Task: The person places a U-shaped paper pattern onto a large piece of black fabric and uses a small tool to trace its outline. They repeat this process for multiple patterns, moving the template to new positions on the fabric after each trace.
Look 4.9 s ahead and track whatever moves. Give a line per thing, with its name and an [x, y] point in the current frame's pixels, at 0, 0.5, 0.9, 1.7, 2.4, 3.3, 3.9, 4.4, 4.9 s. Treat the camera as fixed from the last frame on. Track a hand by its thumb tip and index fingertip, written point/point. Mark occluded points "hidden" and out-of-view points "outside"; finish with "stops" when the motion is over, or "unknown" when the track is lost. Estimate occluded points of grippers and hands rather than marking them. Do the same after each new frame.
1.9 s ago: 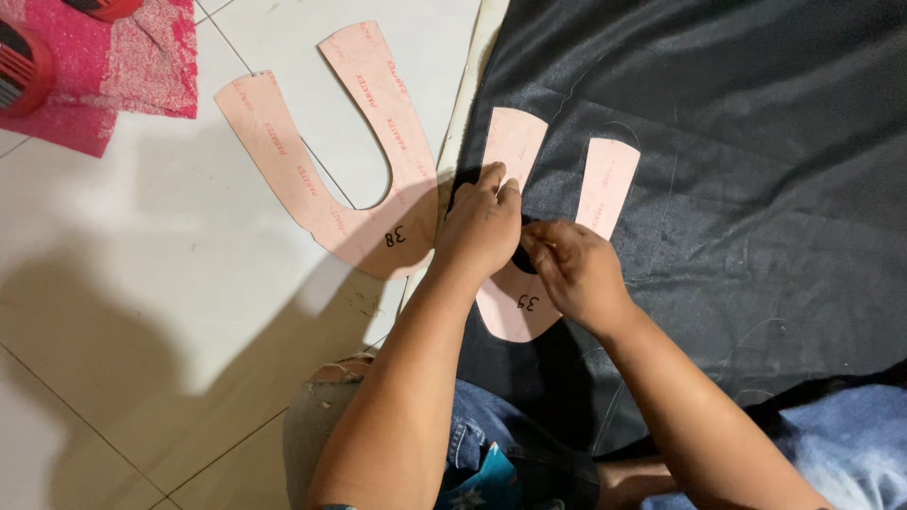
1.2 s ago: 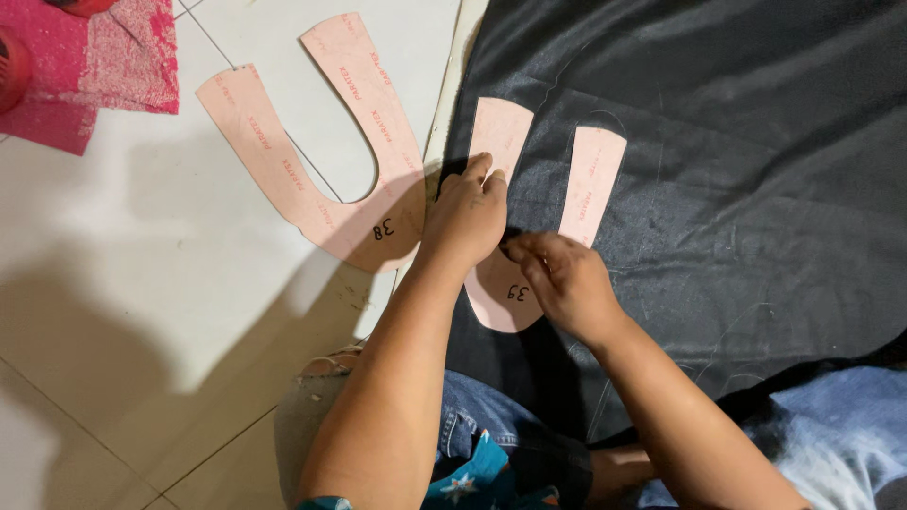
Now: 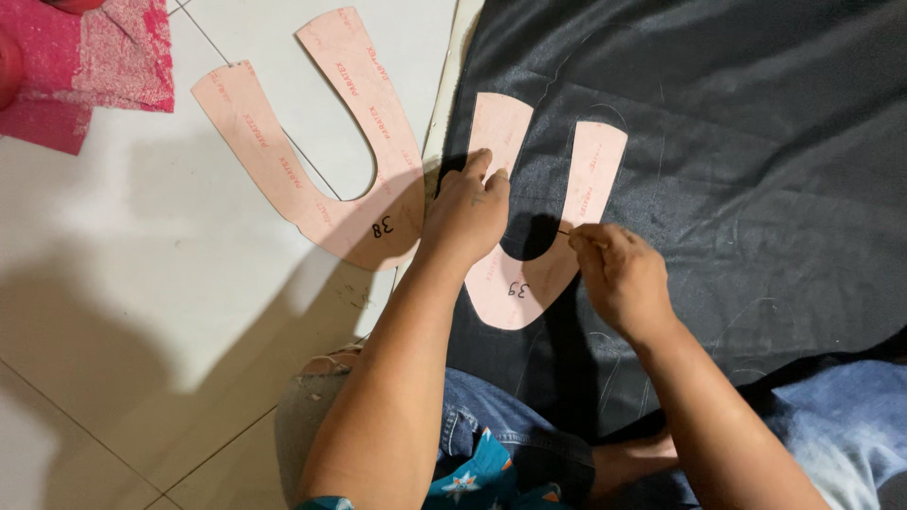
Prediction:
pink U-shaped paper pattern marked 39: [519, 279] [508, 277] [519, 279] [498, 264] [534, 318] [667, 280] [668, 289] [655, 297] [644, 282]
small thin tracing tool: [574, 234] [530, 236] [576, 227] [594, 259] hidden hidden hidden hidden hidden
left hand: [497, 173]/[481, 151] [497, 173]/[481, 151] [496, 174]/[480, 149] [464, 189]/[437, 177] [484, 306]/[489, 297] [396, 200]/[381, 154] unknown
right hand: [576, 244]/[578, 237] [519, 245]/[515, 235] [572, 232]/[575, 226] [586, 267]/[566, 250] [644, 331]/[620, 309] [790, 294]/[780, 276] [706, 315]/[741, 260] [653, 312]/[682, 267] [643, 295]/[669, 241]

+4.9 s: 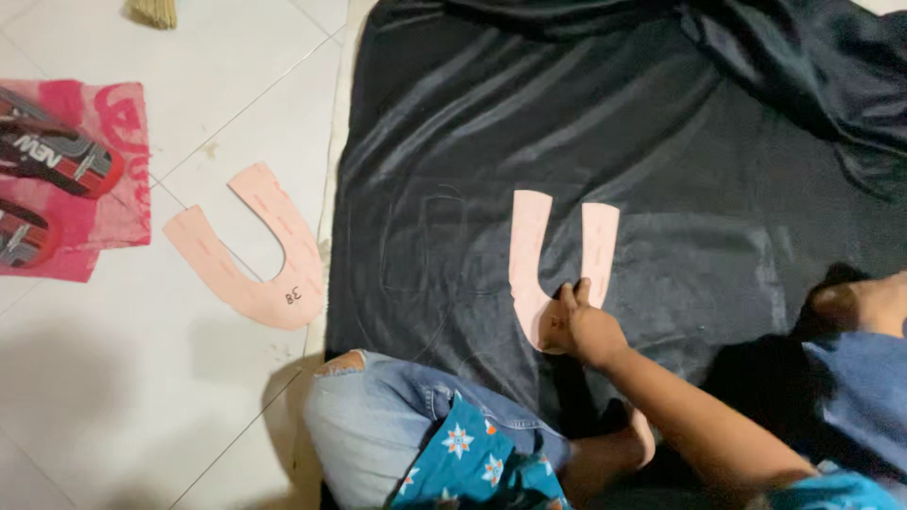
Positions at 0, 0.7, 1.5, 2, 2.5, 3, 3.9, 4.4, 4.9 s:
pink U-shaped paper pattern marked 39: [543, 312] [548, 314] [552, 325] [545, 328] [607, 333] [615, 346] [610, 325] [573, 320] [568, 317]
small thin tracing tool: hidden [605, 268] [616, 276] [606, 282] [672, 293] [682, 304] [680, 283] [640, 281] [630, 289]
left hand: [173, 457]/[153, 464] [353, 184]/[337, 179] [338, 141]/[318, 144] [501, 216]/[496, 187] [402, 137]/[383, 112] [355, 102]/[339, 104] [515, 293]/[515, 250] [483, 350]/[455, 280] [298, 345]/[303, 352]
right hand: [554, 326]/[563, 277] [585, 280]/[609, 254] [578, 304]/[621, 269] [586, 288]/[616, 276] [639, 301]/[668, 294] [648, 310]/[675, 308] [651, 282]/[661, 289] [615, 272]/[627, 266] [603, 293]/[620, 270]

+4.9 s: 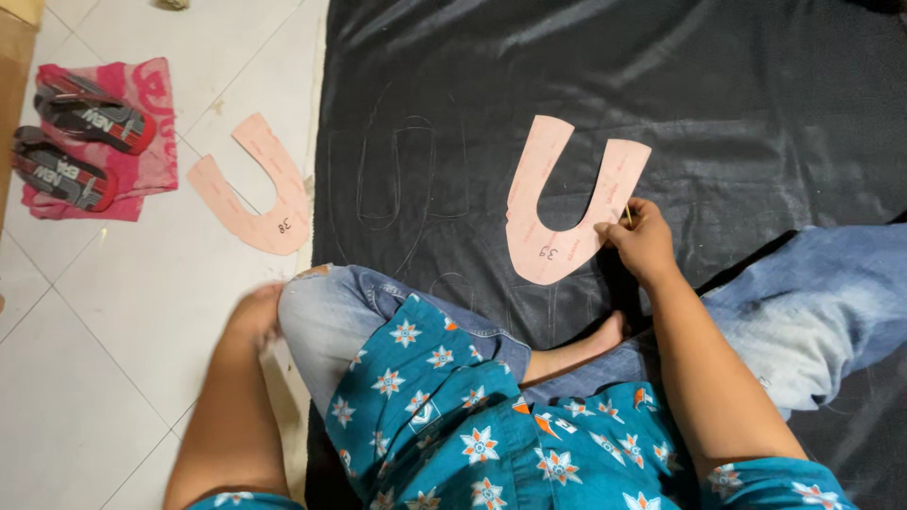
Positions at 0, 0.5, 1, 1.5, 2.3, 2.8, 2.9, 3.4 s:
pink U-shaped paper pattern marked 39: [556, 246] [553, 247] [552, 250] [554, 251] [594, 274] stops
small thin tracing tool: [628, 215] [625, 221] [626, 222] [614, 199] [651, 218] stops
large black fabric sheet: [602, 130] [602, 130] [602, 130] [597, 111] [566, 107] stops
left hand: [301, 276]/[309, 284] [338, 314]/[342, 319] [333, 305]/[337, 319] [330, 219]/[328, 239] [337, 155]/[337, 152] [334, 157]/[335, 148] [333, 157]/[335, 149] [336, 150]/[325, 139]
right hand: [596, 221]/[618, 197] [592, 226]/[615, 201] [595, 228]/[617, 203] [589, 210]/[597, 185] [628, 230]/[637, 216] stops

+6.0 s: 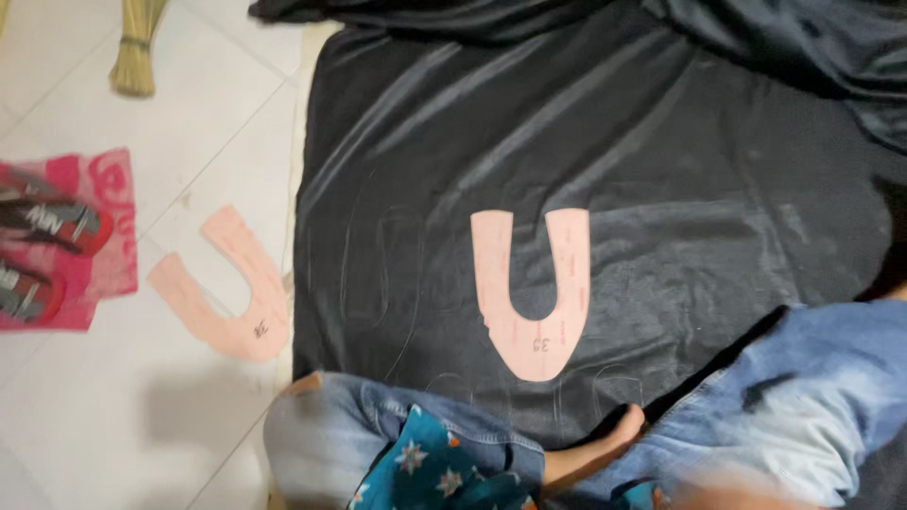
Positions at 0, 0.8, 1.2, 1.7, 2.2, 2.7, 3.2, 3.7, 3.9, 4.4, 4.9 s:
left hand: [686, 503]/[689, 486] [518, 353]/[524, 345] [502, 342]/[505, 330] [501, 342]/[514, 338] [480, 334]/[453, 286] [470, 325]/[461, 289] [460, 318]/[461, 287] stops
right hand: outside [576, 312]/[586, 284] [569, 316]/[592, 275] [570, 320]/[591, 276] [580, 317]/[586, 275] [586, 310]/[573, 278] stops

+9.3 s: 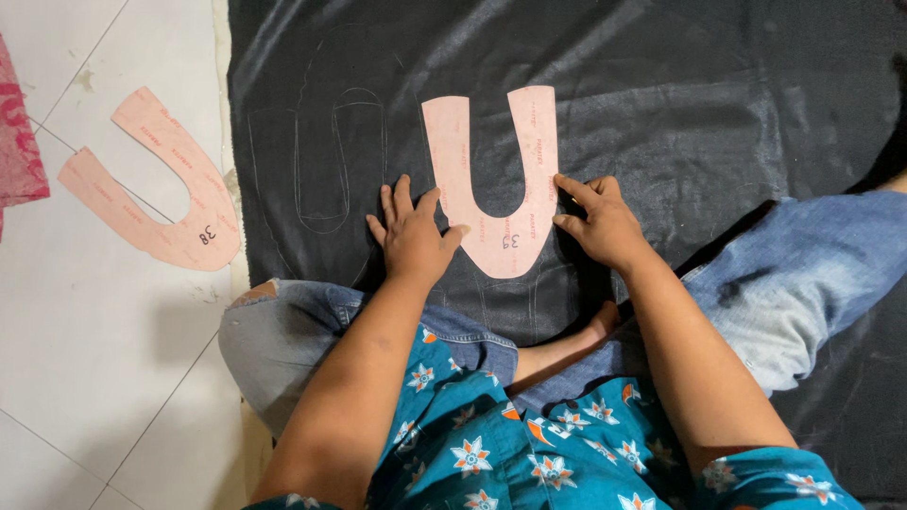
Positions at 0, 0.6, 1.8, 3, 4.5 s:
pink U-shaped paper pattern marked 39: [503, 235] [500, 237] [545, 235] [541, 248] [522, 240]
small thin tracing tool: hidden [543, 185] [451, 158] [449, 195] [438, 104]
left hand: [463, 233]/[437, 192] [471, 253]/[458, 193] [512, 241]/[488, 207] [515, 242]/[493, 216] [483, 223]/[469, 166]
right hand: [559, 221]/[559, 179] [537, 199]/[535, 168] [453, 164]/[455, 161] [453, 206]/[455, 200] [433, 104]/[438, 101]

